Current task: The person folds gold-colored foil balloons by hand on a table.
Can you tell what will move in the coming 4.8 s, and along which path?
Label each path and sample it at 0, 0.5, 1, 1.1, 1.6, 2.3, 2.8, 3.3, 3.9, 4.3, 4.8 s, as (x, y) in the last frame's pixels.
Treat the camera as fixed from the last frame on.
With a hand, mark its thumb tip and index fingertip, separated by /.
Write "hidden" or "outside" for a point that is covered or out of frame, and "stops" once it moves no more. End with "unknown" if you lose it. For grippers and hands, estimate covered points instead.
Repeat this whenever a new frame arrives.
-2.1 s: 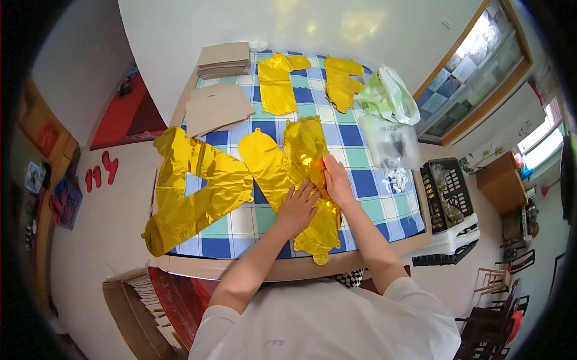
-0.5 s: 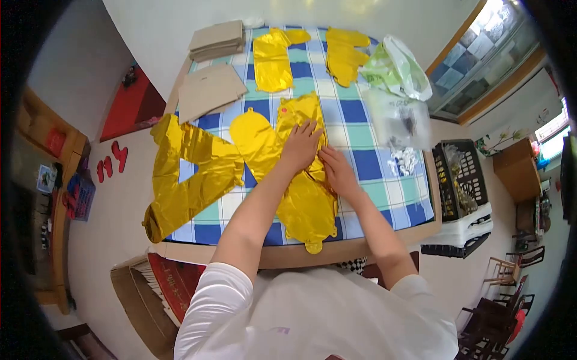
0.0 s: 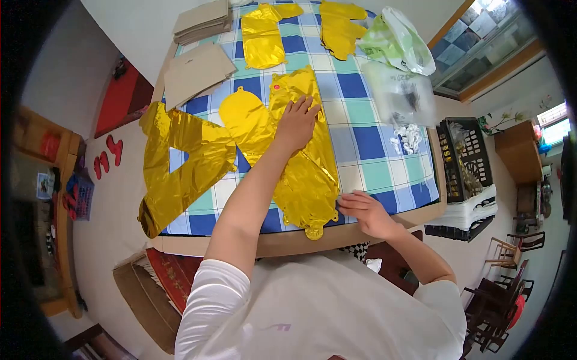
gold foil letter balloon: (302, 157) (304, 154) (300, 143) (297, 143) (291, 147) (298, 152) (302, 152) (301, 148) (302, 147) (293, 150) (295, 152)
left hand: (313, 118)/(317, 106) (313, 116)/(315, 104) (310, 90)/(308, 76) (299, 82)/(294, 70) (274, 103)/(268, 105) (293, 108)/(285, 79) (308, 127)/(299, 105) (303, 114)/(299, 99) (292, 121)/(281, 97) (241, 127)/(242, 125) (278, 160)/(276, 151)
right hand: (359, 214)/(342, 209) (322, 125)/(320, 109) (323, 125)/(321, 110) (323, 126)/(321, 111) (318, 124)/(318, 108) (314, 124)/(312, 109) (317, 125)/(313, 107) (318, 124)/(314, 107) stops

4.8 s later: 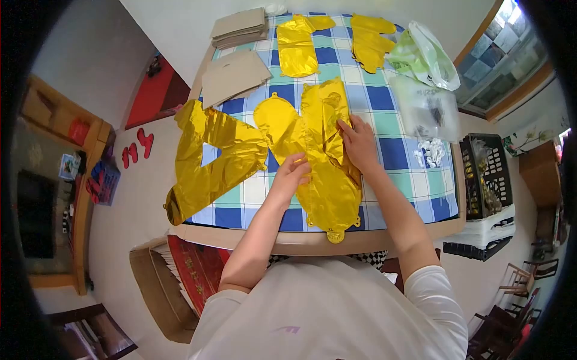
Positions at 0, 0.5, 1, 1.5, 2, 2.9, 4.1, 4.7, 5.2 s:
left hand: (306, 163)/(306, 155) (279, 158)/(277, 150) (289, 144)/(291, 130) (331, 148)/(326, 127) (329, 151)/(322, 131) (321, 142)/(310, 122) (320, 229)/(330, 218) (313, 215)/(307, 194) (319, 231)/(328, 221)
right hand: (345, 133)/(341, 120) (345, 134)/(340, 121) (345, 134)/(341, 121) (346, 135)/(343, 123) (345, 135)/(344, 124) (330, 132)/(331, 114) stops

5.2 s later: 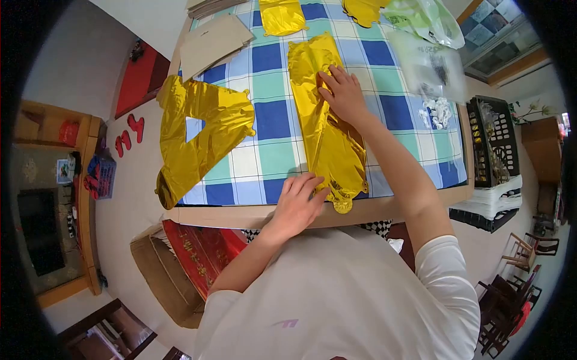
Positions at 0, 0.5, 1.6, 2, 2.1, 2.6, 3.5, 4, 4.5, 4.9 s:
left hand: (318, 201)/(327, 190) (316, 193)/(312, 175) (313, 185)/(307, 154) (311, 139)/(308, 113) (309, 111)/(303, 89) (310, 110)/(300, 83) (324, 140)/(313, 110) (314, 97)/(302, 76) (318, 101)/(302, 76) (320, 101)/(301, 76)

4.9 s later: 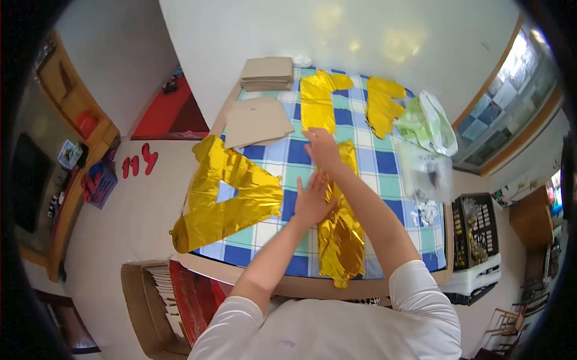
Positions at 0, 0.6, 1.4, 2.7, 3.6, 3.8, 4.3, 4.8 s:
gold foil letter balloon: (341, 214) (334, 217) (339, 224) (339, 224) (336, 186) stops
brown cardboard sheet: (257, 121) (256, 125) (337, 173) (342, 226) stops
left hand: (336, 199)/(325, 175) (336, 199)/(326, 177) (286, 182)/(294, 175) (324, 245)/(326, 227) (323, 246)/(325, 227) (322, 245)/(325, 226) (339, 240)/(343, 221) (338, 242)/(343, 222)
right hand: (307, 147)/(304, 133) (280, 136)/(281, 135) (376, 198)/(376, 198) outside (349, 166)/(355, 167) (349, 165)/(354, 167) (348, 166)/(353, 168) (353, 167)/(355, 167)

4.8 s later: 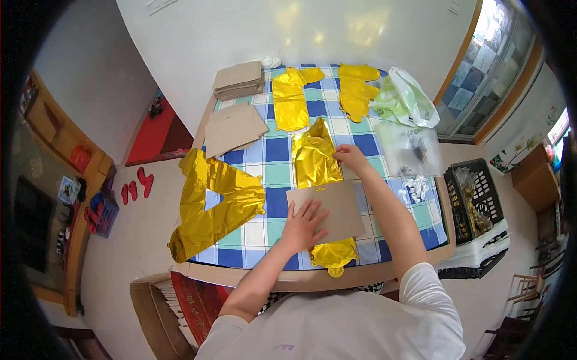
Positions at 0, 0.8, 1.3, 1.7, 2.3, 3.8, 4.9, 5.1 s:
gold foil letter balloon: (319, 176) (331, 224) (329, 226) (327, 226) (326, 227) (331, 229) stops
left hand: (325, 231)/(326, 211) (324, 236)/(322, 211) (324, 235)/(321, 209) (321, 234)/(321, 213) (294, 213)/(297, 200) (324, 219)/(321, 199) (323, 204)/(320, 184) (327, 204)/(326, 184)
right hand: (331, 155)/(334, 155) (324, 187)/(320, 176) (329, 200)/(326, 189) (331, 194)/(328, 185) (334, 213)/(330, 201) (334, 200)/(331, 186) (360, 220)/(362, 210) (358, 224)/(361, 225)

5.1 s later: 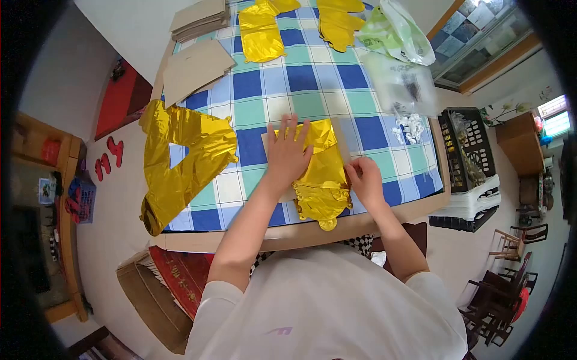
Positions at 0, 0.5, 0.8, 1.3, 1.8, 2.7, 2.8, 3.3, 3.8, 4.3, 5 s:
gold foil letter balloon: (319, 173) (319, 175) (320, 174) (318, 174) (318, 173) (317, 144) (315, 148) (313, 146) (302, 123) (304, 129) (304, 129)
brown cardboard sheet: (309, 157) (309, 157) (309, 157) (315, 159) (344, 153) (326, 206) (321, 204) (324, 204) (318, 181) (317, 186) (322, 189)
left hand: (311, 144)/(309, 121) (327, 152)/(327, 130) (329, 155)/(328, 130) (332, 159)/(329, 131) (332, 160)/(333, 135) (322, 149)/(326, 126) (309, 131)/(310, 115) (300, 127)/(297, 120) (300, 113)/(295, 107) (312, 184)/(315, 166) (324, 183)/(324, 160)
right hand: (350, 167)/(353, 168) (343, 170)/(349, 162) (340, 174)/(349, 163) (353, 189)/(362, 180) (367, 146)/(371, 146) (323, 205)/(321, 183) (323, 207)/(321, 186) (323, 205)/(321, 184) (316, 184)/(316, 162) (325, 180)/(324, 162) (336, 155)/(332, 141)

